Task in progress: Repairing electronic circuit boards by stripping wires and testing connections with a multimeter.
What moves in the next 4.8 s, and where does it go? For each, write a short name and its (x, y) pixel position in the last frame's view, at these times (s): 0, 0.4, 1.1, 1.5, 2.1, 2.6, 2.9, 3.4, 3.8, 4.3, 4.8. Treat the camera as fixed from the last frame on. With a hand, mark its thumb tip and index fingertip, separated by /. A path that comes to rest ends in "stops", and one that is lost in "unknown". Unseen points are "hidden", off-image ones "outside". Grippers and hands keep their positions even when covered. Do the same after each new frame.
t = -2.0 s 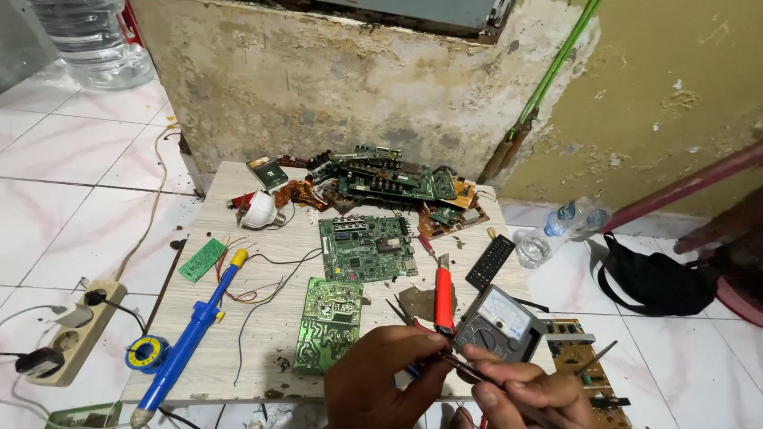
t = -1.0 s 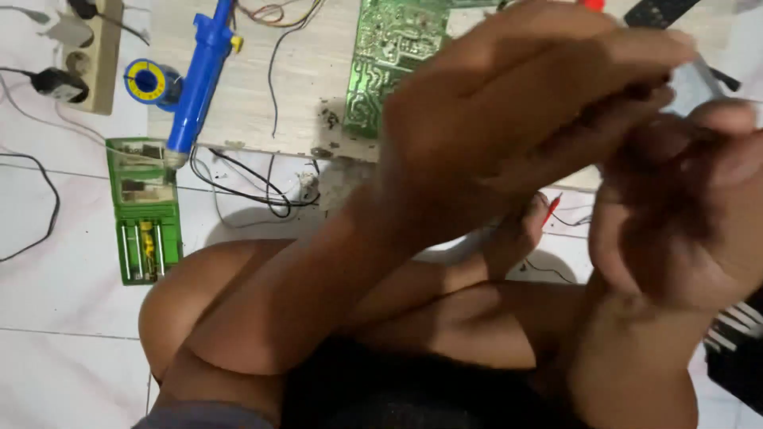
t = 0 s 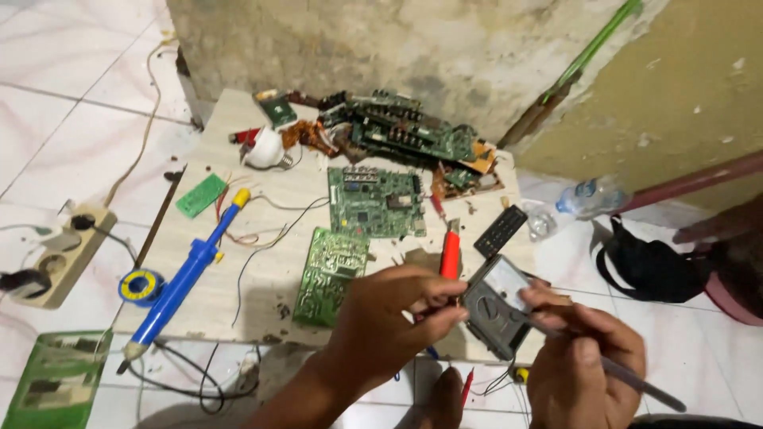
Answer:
metal tweezers: (602, 362) (540, 364) (514, 342) (526, 350) (546, 363) (649, 365) (557, 338) (553, 381) (565, 360) (566, 377) (656, 398)
small copper-wound coil: (454, 302) (468, 318) (460, 325) (465, 332) (472, 344) (466, 326) (472, 338) (468, 325) (469, 328) (471, 326) (452, 298)
left hand: (457, 324)/(461, 294) (464, 337)/(466, 310) (450, 345)/(459, 324) (467, 343)/(475, 333) (468, 359)/(473, 332) (466, 350)/(467, 323) (469, 357)/(469, 330) (463, 344)/(465, 320) (472, 347)/(476, 322) (465, 342)/(475, 320) (452, 317)/(459, 290)
right hand: (583, 347)/(585, 314) (479, 335)/(483, 308) (497, 346)/(491, 341) (487, 302)/(479, 300) (501, 351)/(511, 344) (607, 331)/(592, 316) (500, 324)/(496, 297) (491, 347)/(492, 344) (522, 330)/(515, 325) (514, 341)/(512, 338) (607, 350)/(602, 345)

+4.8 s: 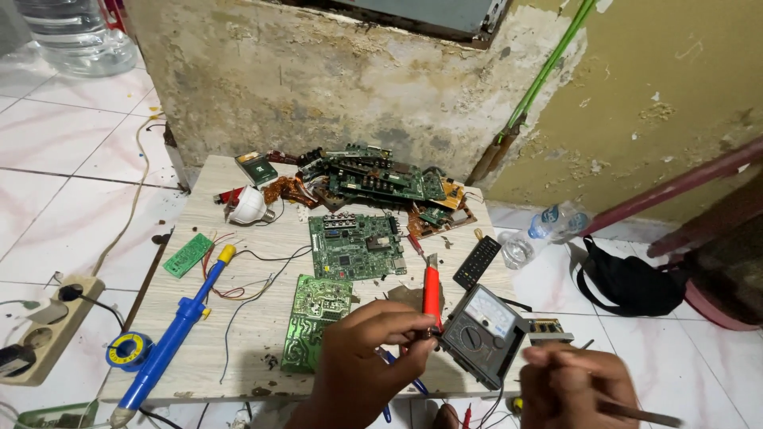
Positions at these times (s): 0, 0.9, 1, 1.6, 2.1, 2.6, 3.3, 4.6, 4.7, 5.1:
metal tweezers: (614, 408) (532, 383) (532, 386) (546, 399) (537, 403) (526, 407) (539, 401) (532, 409) stops
small copper-wound coil: (427, 334) (442, 349) (443, 350) (457, 368) (463, 376) (468, 377) (451, 364) (456, 372) stops
left hand: (429, 351)/(432, 326) (443, 373)/(446, 341) (444, 375)/(447, 341) (451, 383)/(460, 360) (453, 395)/(456, 377) (454, 391)/(461, 366) (440, 372)/(455, 357) (451, 389)/(458, 362) stops
right hand: (568, 368)/(564, 364) (510, 393)/(532, 373) (515, 392)/(538, 376) (511, 385)/(514, 361) (474, 389)/(474, 380) (483, 382)/(496, 373) (518, 405)/(547, 396) (508, 416)/(532, 403) (509, 422)/(531, 409) (501, 419)/(525, 405)

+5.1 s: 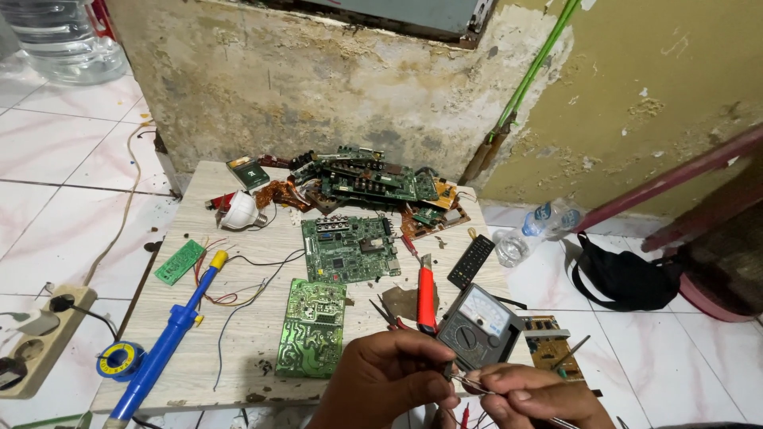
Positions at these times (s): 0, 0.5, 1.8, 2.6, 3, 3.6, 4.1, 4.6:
metal tweezers: (522, 405) (521, 409) (505, 401) (503, 406) (502, 391) (531, 399) (504, 399) (502, 395)
small copper-wound coil: (448, 369) (451, 373) (441, 358) (443, 366) (431, 347) (429, 347) (441, 359) (439, 360)
left hand: (441, 389)/(445, 362) (439, 389)/(444, 364) (426, 359)/(441, 343) (437, 381)/(442, 359) (425, 358)/(428, 340) (442, 366)/(427, 339) (449, 378)/(436, 351) (449, 378)/(433, 357)
right hand: (495, 415)/(517, 400) (507, 407)/(484, 392) (490, 396)/(492, 400) (497, 407)/(476, 395) (459, 387)/(466, 383) (557, 404)/(535, 383) (526, 411)/(517, 390) (510, 417)/(527, 399)

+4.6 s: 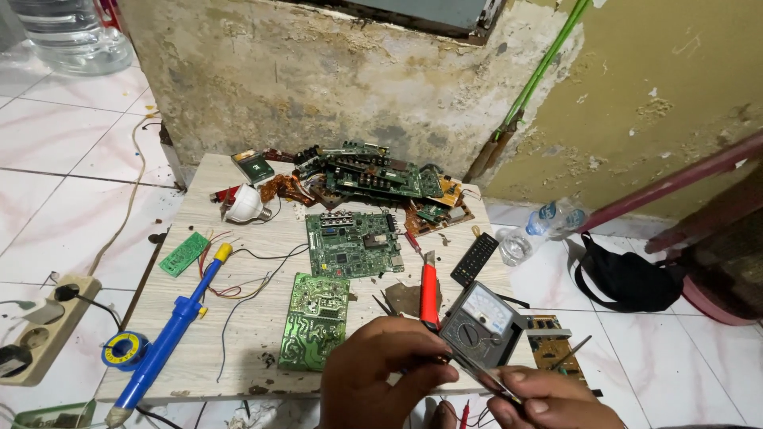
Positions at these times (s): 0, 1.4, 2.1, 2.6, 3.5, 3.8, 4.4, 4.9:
metal tweezers: (505, 394) (528, 404) (535, 405) (528, 394) (534, 419) (528, 416) (528, 423) (529, 428)
small copper-wound coil: (445, 359) (469, 385) (477, 394) (469, 385) (468, 372) (468, 370) (458, 357) (454, 357)
left hand: (455, 378)/(439, 356) (471, 407)/(458, 374) (472, 406)/(469, 386) (469, 405)/(459, 380) (448, 373)/(461, 367) (446, 368)/(462, 364) (439, 360)/(452, 349) (435, 359)/(445, 353)
right hand: (513, 417)/(531, 399) (482, 384)/(480, 378) (484, 388)/(482, 381) (478, 381)/(473, 373) (483, 381)/(487, 377) (488, 383)/(494, 378) (625, 425)/(600, 380) outside/(531, 407)

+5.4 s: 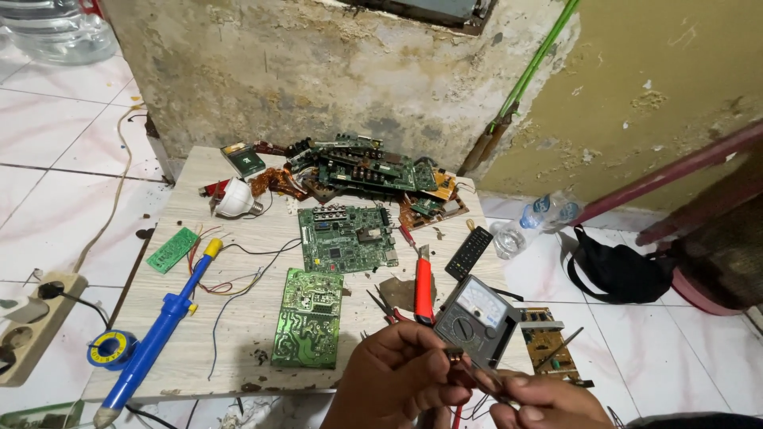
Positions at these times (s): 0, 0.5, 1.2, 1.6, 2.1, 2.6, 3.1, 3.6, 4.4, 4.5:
metal tweezers: (513, 404) (507, 403) (502, 404) (499, 396) (497, 398) (488, 401) (503, 397) (483, 394) (496, 398) (497, 399)
small copper-wound coil: (454, 355) (455, 356) (450, 357) (442, 347) (437, 352) (434, 353) (421, 340) (416, 333) (437, 358) (440, 362)
left hand: (435, 360)/(436, 352) (438, 367)/(436, 355) (440, 375)/(435, 357) (434, 352)/(436, 328) (420, 357)/(434, 342) (419, 359)/(434, 341) (408, 344)/(423, 333) (399, 332)/(419, 322) (442, 383)/(432, 351) (443, 386)/(433, 354)
right hand: (533, 414)/(520, 394) (519, 415)/(508, 398) (501, 409)/(484, 397) (474, 404)/(501, 388) (501, 399)/(494, 391) (481, 408)/(487, 401) (462, 399)/(512, 392) (506, 388)/(483, 372) (512, 401)/(498, 395) (513, 406)/(494, 397)

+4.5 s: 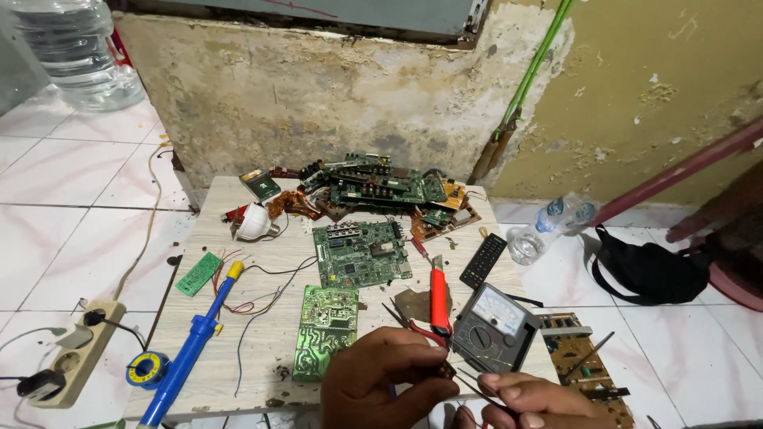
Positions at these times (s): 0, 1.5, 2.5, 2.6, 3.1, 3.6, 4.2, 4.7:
metal tweezers: (513, 409) (552, 404) (528, 391) (524, 397) (512, 392) (521, 386) (543, 392) (563, 385)
small copper-wound coil: (445, 371) (431, 365) (458, 380) (457, 382) (455, 386) (451, 380) (446, 376) (445, 370)
left hand: (450, 394)/(437, 363) (439, 383)/(439, 357) (453, 397)/(451, 363) (451, 399)/(451, 363) (450, 399)/(454, 374) (449, 403)/(446, 368) (446, 396)/(441, 367) (444, 391)/(443, 360)
right hand: (531, 417)/(509, 407) (552, 391)/(522, 375) (476, 393)/(480, 381) (476, 395)/(476, 386) (482, 399)/(480, 397) (492, 398)/(489, 397) (493, 371)/(518, 376) (535, 396)/(522, 393)

